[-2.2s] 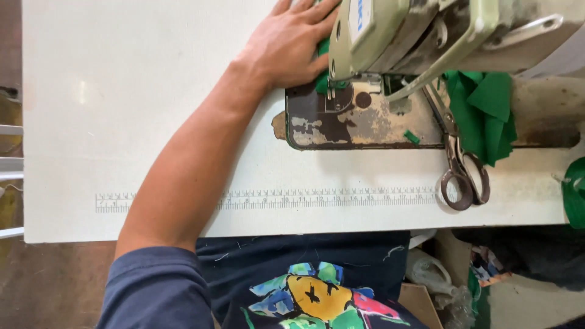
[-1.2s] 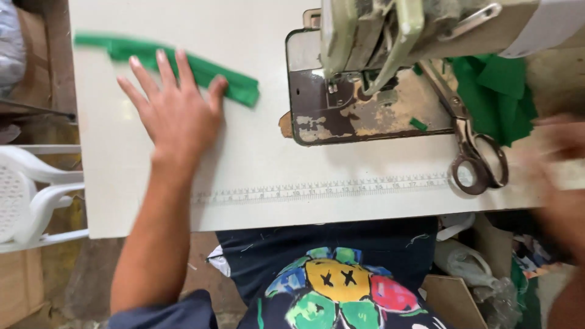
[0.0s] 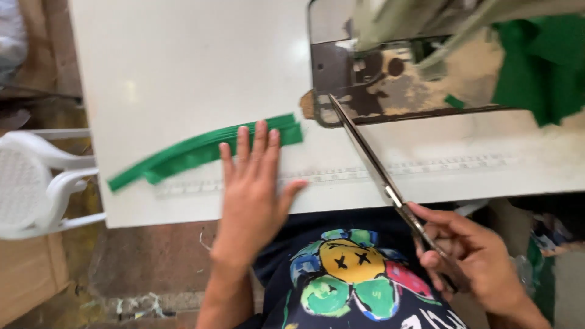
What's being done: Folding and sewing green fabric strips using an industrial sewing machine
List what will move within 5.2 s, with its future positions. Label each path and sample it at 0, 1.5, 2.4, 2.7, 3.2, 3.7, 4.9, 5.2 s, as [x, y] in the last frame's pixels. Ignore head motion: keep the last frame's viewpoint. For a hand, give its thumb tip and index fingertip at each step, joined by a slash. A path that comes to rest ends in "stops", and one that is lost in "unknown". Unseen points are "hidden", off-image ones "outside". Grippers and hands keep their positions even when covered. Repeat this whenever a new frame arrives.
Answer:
green zipper with sewn-on fabric: [208, 148] [350, 190] stops
large metal scissors: [393, 196] [495, 117] stops
green fabric strip: hidden [446, 246] [407, 237] [417, 243] [399, 229] [403, 222] [427, 226] [417, 237]
left hand: [310, 181]/[278, 136] [456, 312]/[441, 242] [404, 255]/[395, 227] [401, 241]/[401, 232] [407, 246]/[399, 227] [390, 213]/[386, 206] [425, 237]/[421, 192] [440, 239]/[439, 227]
right hand: [420, 258]/[416, 205] [450, 258]/[460, 246] [411, 236]/[407, 189] [403, 269]/[401, 194] [403, 241]/[394, 222] [387, 245]/[391, 225] [431, 214]/[438, 199] [428, 215]/[434, 200]

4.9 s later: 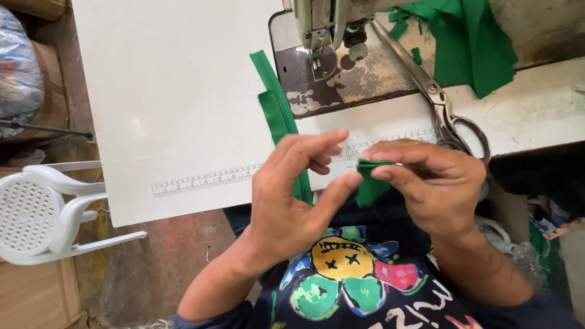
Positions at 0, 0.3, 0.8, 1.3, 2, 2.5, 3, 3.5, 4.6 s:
green zipper with sewn-on fabric: [282, 126] [282, 126] [282, 126] [282, 126] [282, 126] [282, 126] [279, 143] [262, 150] [265, 163]
green fabric strip: [371, 181] [360, 187] [360, 198] [335, 212] [346, 171] [326, 153] [317, 169] [298, 189] [309, 161]
left hand: [355, 177]/[346, 141] [364, 176]/[364, 167] [358, 192]/[360, 193] [344, 186]/[352, 200] [325, 154]/[326, 156] [309, 122]/[307, 129] [275, 109]/[277, 106] [253, 143]/[253, 143] [281, 131]/[276, 140]
right hand: [372, 169]/[378, 156] [375, 173]/[379, 161] [411, 169]/[367, 152] [349, 212]/[350, 208] [339, 169]/[347, 149] [324, 184]/[336, 128] [294, 139]/[278, 141] [289, 160]/[276, 157] [297, 175]/[310, 102]

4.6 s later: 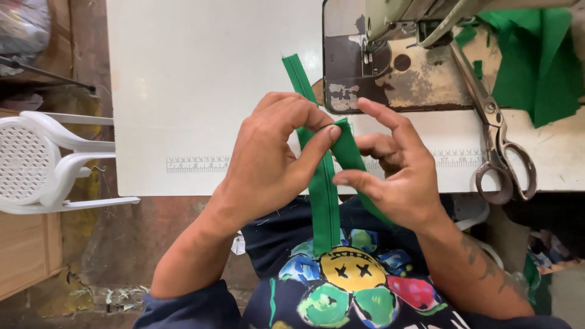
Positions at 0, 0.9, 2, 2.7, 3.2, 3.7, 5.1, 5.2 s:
green zipper with sewn-on fabric: [320, 166] [320, 166] [355, 144] [354, 141] [353, 137] [355, 140] stops
green fabric strip: [355, 166] [349, 161] [385, 167] [376, 166] [370, 162] [370, 161] [378, 150] [378, 149]
left hand: [334, 129]/[326, 139] [340, 108]/[337, 118] [371, 88]/[369, 90] [374, 91]/[368, 91] [369, 88]/[364, 80] [365, 136]/[361, 118] [360, 131]/[363, 122] [359, 132]/[366, 119]
right hand: [335, 178]/[364, 101] [351, 173]/[340, 160] [387, 132]/[373, 125] [387, 138]/[371, 130] [378, 145]/[367, 132] [376, 149]/[367, 131] [371, 125]/[379, 87] [374, 126]/[372, 98]

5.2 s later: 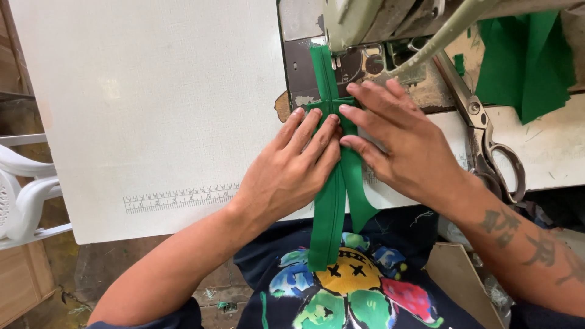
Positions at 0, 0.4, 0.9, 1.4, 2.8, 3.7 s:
green zipper with sewn-on fabric: [330, 163] [330, 161] [328, 162] [331, 146] [330, 134] [332, 133]
green fabric strip: [354, 169] [354, 169] [352, 171] [357, 150] [361, 143] [364, 141]
left hand: [330, 153]/[338, 135] [335, 154]/[338, 131] [333, 156]/[338, 131] [340, 127]/[337, 104] [340, 114]/[338, 86] [331, 118]/[342, 98]
right hand: [347, 141]/[341, 112] [342, 150]/[339, 107] [341, 155]/[341, 108] [342, 133]/[336, 78] [344, 112]/[349, 66] [357, 45]/[369, 6]

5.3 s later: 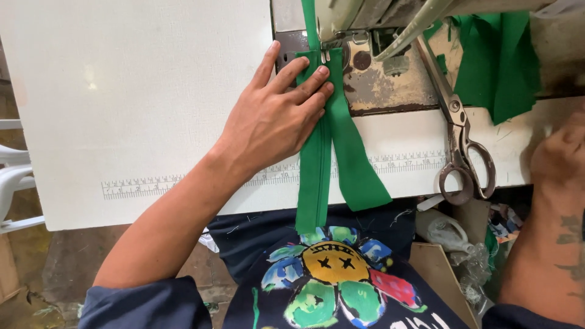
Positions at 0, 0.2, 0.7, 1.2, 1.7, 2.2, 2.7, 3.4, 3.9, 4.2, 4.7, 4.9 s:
green zipper with sewn-on fabric: [318, 123] [318, 124] [317, 121] [314, 123] [314, 121] [315, 120] [314, 116] [312, 117] [314, 119] [312, 121] [313, 115] [313, 108]
green fabric strip: [347, 135] [347, 135] [348, 135] [344, 140] [347, 133] [340, 131] [339, 132] [335, 133] [338, 141] [336, 145] [336, 135] [337, 128]
left hand: [327, 111]/[333, 87] [325, 114]/[333, 88] [323, 109]/[331, 83] [321, 118]/[332, 89] [326, 167]/[324, 127] [327, 168]/[328, 137] [333, 171]/[332, 135] [329, 171]/[328, 139] [331, 172]/[329, 141] [326, 181]/[329, 146] [322, 177]/[325, 143] [323, 168]/[324, 133]
right hand: [547, 117]/outside [556, 120]/[580, 93] [358, 38]/[375, 10] [385, 25]/[357, 37] [352, 176]/[371, 173] [338, 213]/[350, 209] [336, 216]/[345, 219] [331, 216]/[346, 225] [333, 168]/[324, 119] [330, 173]/[323, 124] [327, 166]/[319, 120] [330, 157]/[319, 112]

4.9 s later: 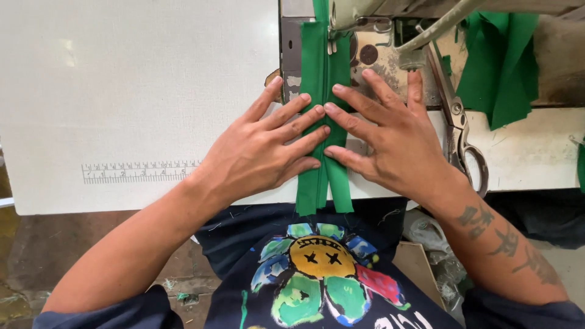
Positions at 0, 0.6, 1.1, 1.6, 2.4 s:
green zipper with sewn-on fabric: [315, 101] [314, 76] stops
green fabric strip: [339, 123] [341, 103] stops
left hand: [322, 164]/[325, 128] [324, 141]/[329, 106] [323, 158]/[326, 121] [325, 158]/[335, 123] [316, 159]/[336, 135]
right hand: [329, 153]/[322, 105] [355, 145]/[361, 108] [328, 213]/[337, 195] [329, 211]/[332, 195] [347, 188]/[350, 175]

